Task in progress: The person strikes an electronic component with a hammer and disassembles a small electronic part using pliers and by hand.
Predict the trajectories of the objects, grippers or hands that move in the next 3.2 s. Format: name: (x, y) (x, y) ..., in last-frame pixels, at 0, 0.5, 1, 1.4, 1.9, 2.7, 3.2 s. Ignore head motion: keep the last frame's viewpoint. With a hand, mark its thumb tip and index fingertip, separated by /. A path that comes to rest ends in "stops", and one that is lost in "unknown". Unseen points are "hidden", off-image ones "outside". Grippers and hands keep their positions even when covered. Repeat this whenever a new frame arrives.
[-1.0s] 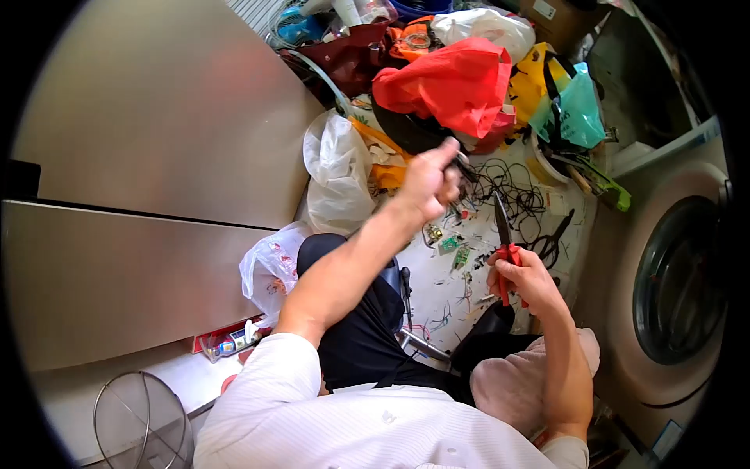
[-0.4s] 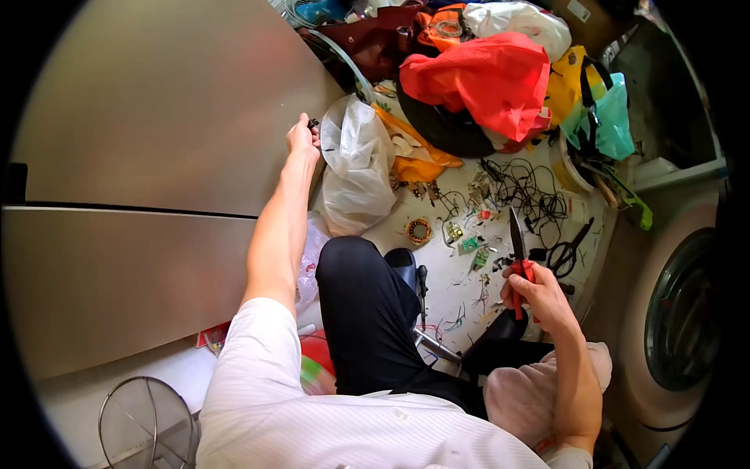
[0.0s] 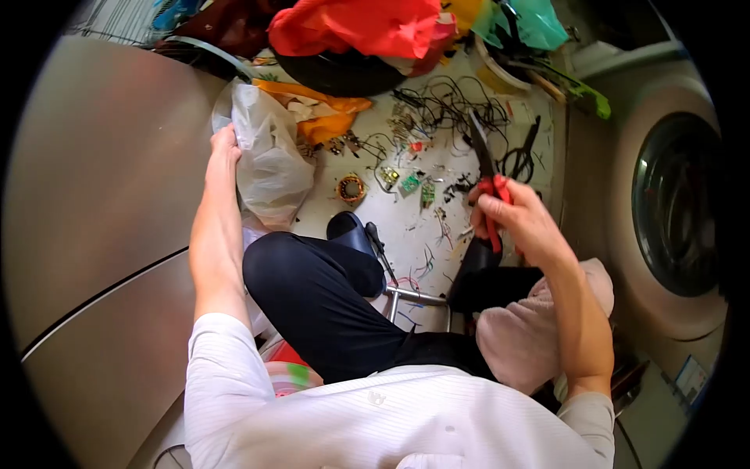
red-handled long-nose pliers: (492, 183) (596, 160) (641, 180) (651, 197) (642, 193) (562, 173) (509, 155)
small black charger casing: hidden (493, 194) (493, 194) (493, 194) (501, 183) (512, 175) (468, 186)
left hand: (238, 119)/(241, 118) (249, 84)/(247, 85) (427, 197)/(425, 193) (484, 211)/(492, 207) (498, 191)/(497, 186) (504, 186)/(514, 169) (456, 193)/(472, 159)
right hand: (481, 200)/(476, 202) (584, 165)/(568, 156) (636, 179)/(622, 165) (645, 197)/(632, 181) (636, 195)/(622, 182) (552, 188)/(538, 181) (494, 180)/(488, 178)

